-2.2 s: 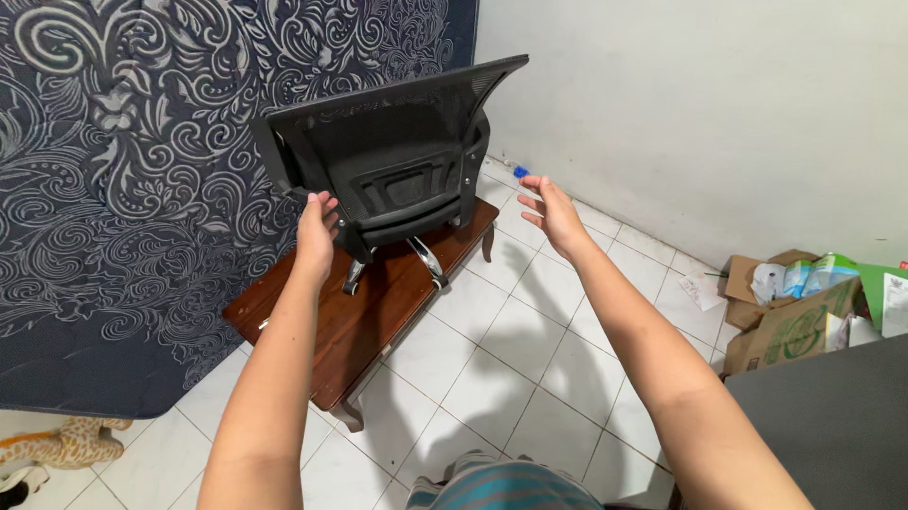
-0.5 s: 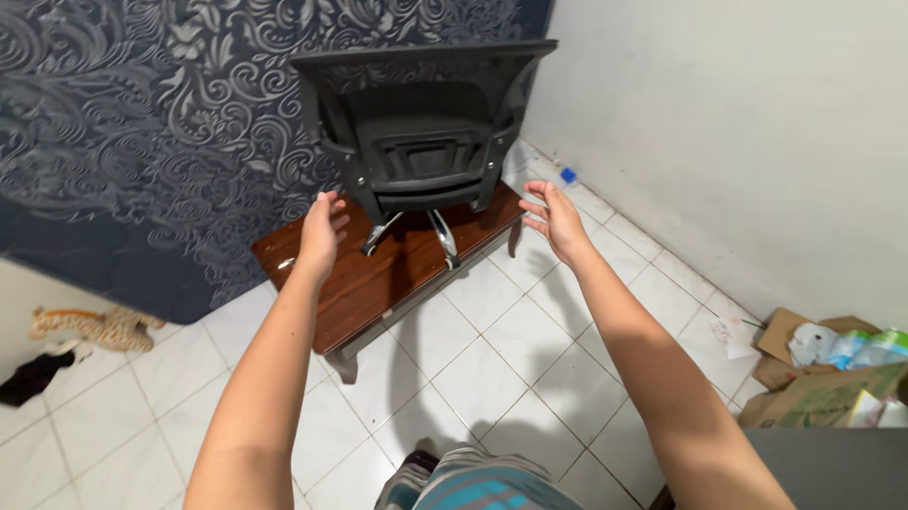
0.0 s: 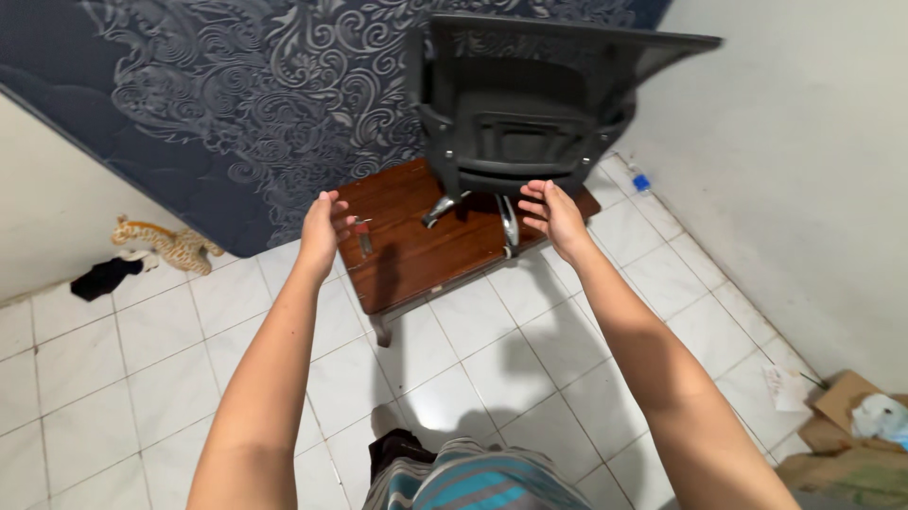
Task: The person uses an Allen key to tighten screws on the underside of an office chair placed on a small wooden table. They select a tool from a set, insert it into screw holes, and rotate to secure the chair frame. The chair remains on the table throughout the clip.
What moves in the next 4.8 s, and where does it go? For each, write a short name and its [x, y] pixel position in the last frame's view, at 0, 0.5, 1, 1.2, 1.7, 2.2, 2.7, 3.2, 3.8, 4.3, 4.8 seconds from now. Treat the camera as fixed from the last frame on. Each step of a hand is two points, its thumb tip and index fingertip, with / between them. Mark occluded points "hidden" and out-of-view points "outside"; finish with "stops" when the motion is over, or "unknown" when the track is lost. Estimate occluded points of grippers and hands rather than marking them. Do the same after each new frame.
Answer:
Allen key set in red holder: [362, 234] [362, 234] [362, 234] [362, 234] [376, 248] [369, 241] [318, 147] [303, 48] [303, 53] [318, 62] [311, 62]
left hand: [323, 195]/[337, 194] [236, 200]/[255, 203] [298, 234]/[309, 240] [325, 249]/[335, 253] [368, 254]/[380, 259] [367, 242]/[373, 241] [329, 149]/[332, 143] [313, 55]/[319, 41] [313, 56]/[320, 44] [331, 72]/[335, 54] [331, 69]/[333, 53]
right hand: [551, 181]/[530, 185] [428, 174]/[420, 177] [398, 210]/[397, 211] [390, 234]/[391, 234] [378, 253]/[386, 240] [378, 239]/[377, 240] [343, 148]/[341, 152] [344, 40]/[336, 50] [346, 33]/[346, 43] [357, 50]/[359, 59] [345, 61]/[349, 56]

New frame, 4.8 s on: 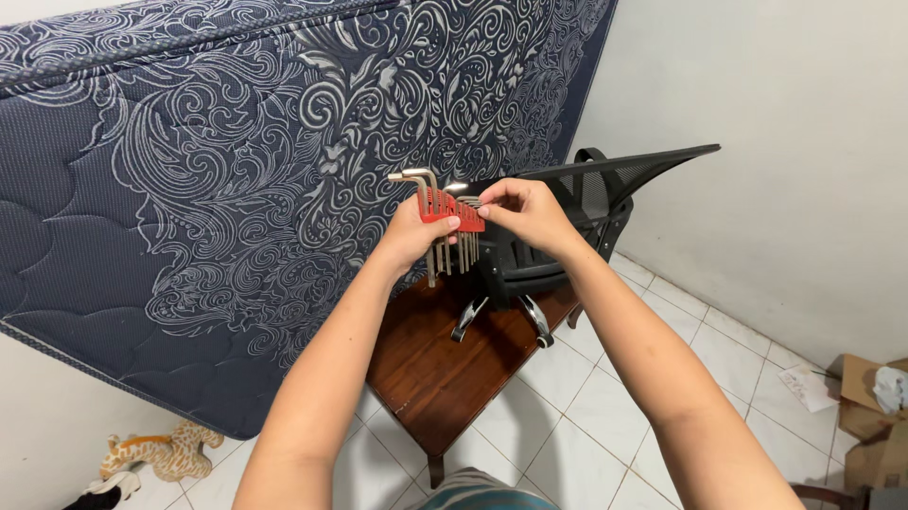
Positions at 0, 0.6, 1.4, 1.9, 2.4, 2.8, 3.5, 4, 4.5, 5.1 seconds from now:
Allen key set in red holder: [450, 220] [452, 227] [436, 231] [433, 230] [425, 228] [428, 230] [466, 285] [496, 311] [498, 306] [506, 287]
left hand: [456, 220]/[451, 206] [457, 222]/[451, 213] [447, 227]/[438, 223] [448, 229]/[437, 226] [444, 226]/[434, 226] [434, 229]/[426, 218] [464, 282]/[464, 280] [493, 308]/[491, 304] [495, 302]/[494, 298] [506, 278]/[507, 279]
right hand: [484, 211]/[482, 205] [479, 207]/[482, 207] [463, 214]/[472, 213] [457, 215]/[471, 214] [451, 223]/[461, 215] [469, 221]/[466, 208] [519, 282]/[517, 274] [513, 317]/[510, 310] [513, 309]/[512, 303] [520, 277]/[518, 272]

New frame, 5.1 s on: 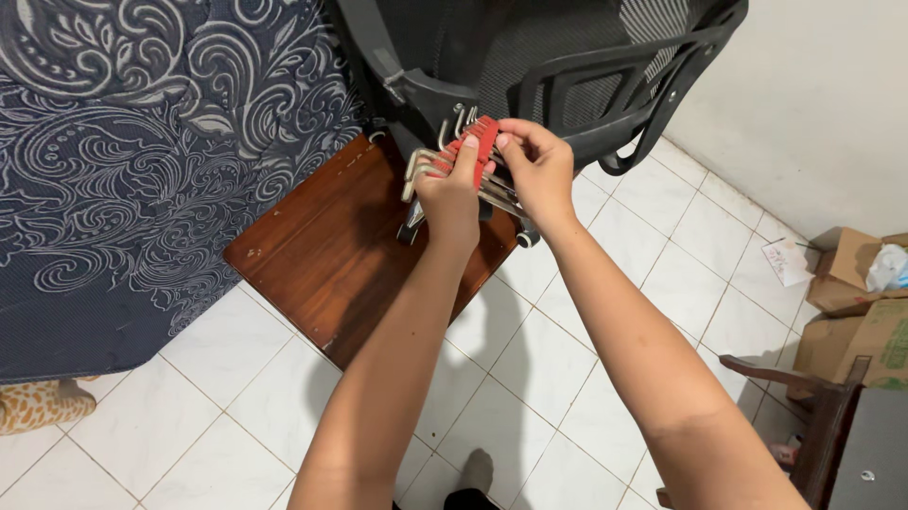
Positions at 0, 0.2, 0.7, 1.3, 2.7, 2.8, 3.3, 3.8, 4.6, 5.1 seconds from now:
Allen key set in red holder: [472, 159] [470, 156] [462, 159] [443, 185] [356, 220] [354, 226] [357, 256] [356, 279] [365, 314] [360, 308]
single long Allen key: hidden hidden hidden hidden hidden hidden [385, 211] [406, 161] [518, 137] [520, 134]
left hand: [471, 139]/[474, 140] [468, 137]/[470, 138] [460, 142]/[461, 141] [460, 177]/[447, 185] [384, 220]/[363, 216] [379, 221]/[362, 215] [386, 248]/[371, 240] [374, 272]/[367, 259] [352, 306]/[348, 312] [346, 307]/[345, 308]
right hand: [501, 136]/[497, 125] [498, 137]/[496, 126] [496, 138]/[494, 127] [471, 162]/[471, 145] [385, 212]/[406, 210] [386, 214]/[407, 218] [384, 188]/[407, 201] [434, 143]/[428, 164] [566, 158]/[562, 177] [563, 159]/[560, 182]

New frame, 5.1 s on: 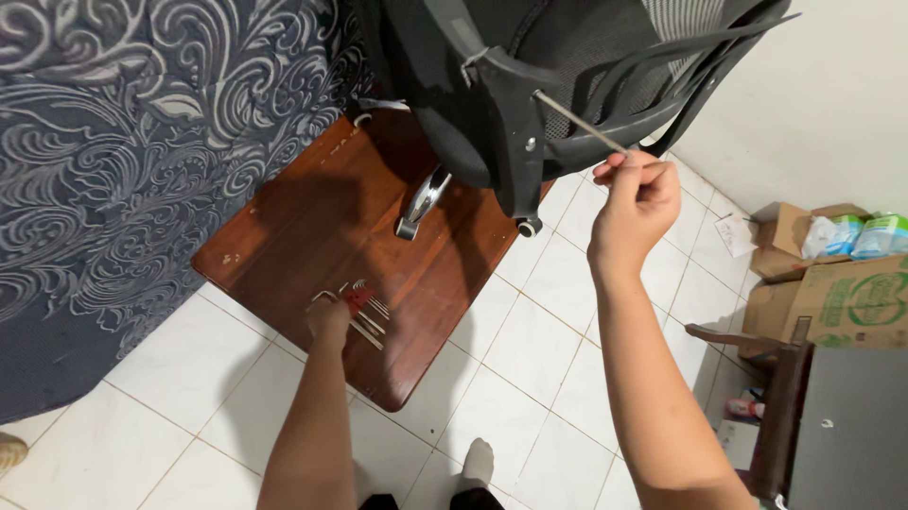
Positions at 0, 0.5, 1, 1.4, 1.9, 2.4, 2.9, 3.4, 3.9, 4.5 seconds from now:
Allen key set in red holder: [356, 303] [435, 356] stops
single long Allen key: [585, 125] [566, 140] [557, 137] [548, 153] [571, 160] [595, 156] [551, 167] [596, 164] [579, 175] [607, 160]
left hand: [340, 302]/[337, 303] [479, 138]/[472, 75] [500, 93]/[511, 52] [501, 93]/[515, 56] [508, 116]/[517, 83] [522, 130]/[516, 92] [529, 128]/[518, 98] [537, 130]/[525, 94] stops
right hand: [634, 155]/[628, 179] [603, 170]/[598, 187] [565, 185]/[571, 197] [546, 201]/[533, 195] [582, 206]/[579, 189] [612, 191]/[609, 201] [575, 196]/[560, 202] [596, 215]/[597, 179] [632, 195]/[607, 199] [630, 198]/[636, 194]

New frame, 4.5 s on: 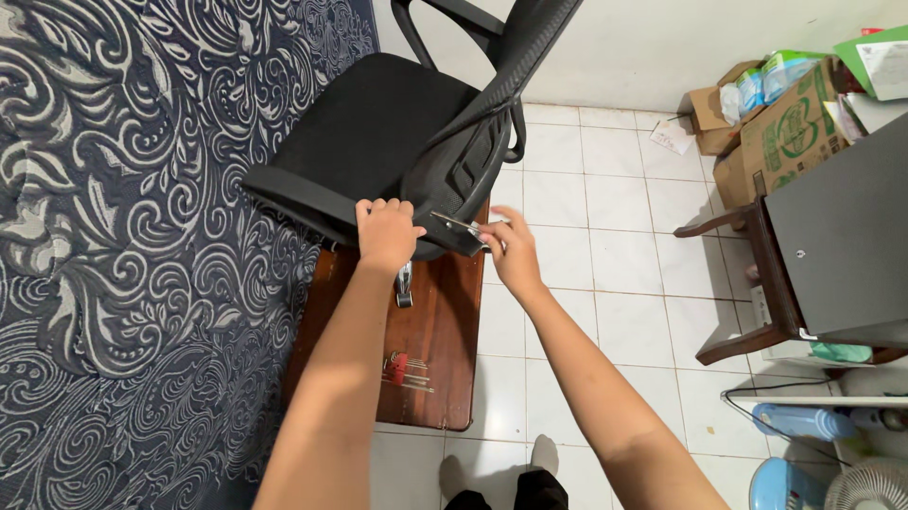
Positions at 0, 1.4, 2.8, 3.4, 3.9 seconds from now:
right hand: [482, 234]/[484, 231] [485, 229]/[489, 234] [488, 254]/[484, 249] [494, 237]/[492, 209] [488, 253]/[481, 242]

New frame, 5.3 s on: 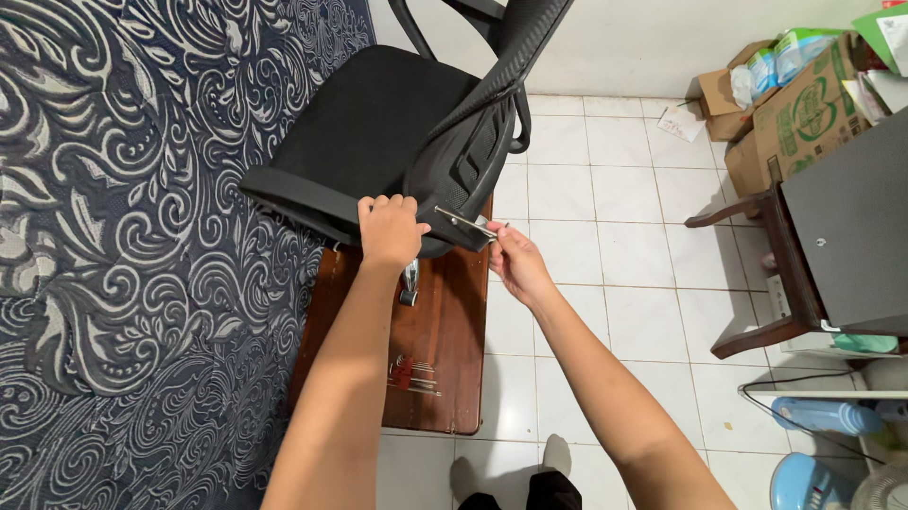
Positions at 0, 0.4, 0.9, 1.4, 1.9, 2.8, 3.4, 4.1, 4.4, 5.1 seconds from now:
right hand: [502, 229]/[487, 227] [491, 241]/[477, 237] [493, 247]/[482, 242] [492, 237]/[484, 231] [492, 246]/[492, 227] [489, 240]/[490, 236] [487, 243]/[478, 238] [488, 252]/[485, 246] [496, 234]/[488, 235] [487, 241]/[482, 244]

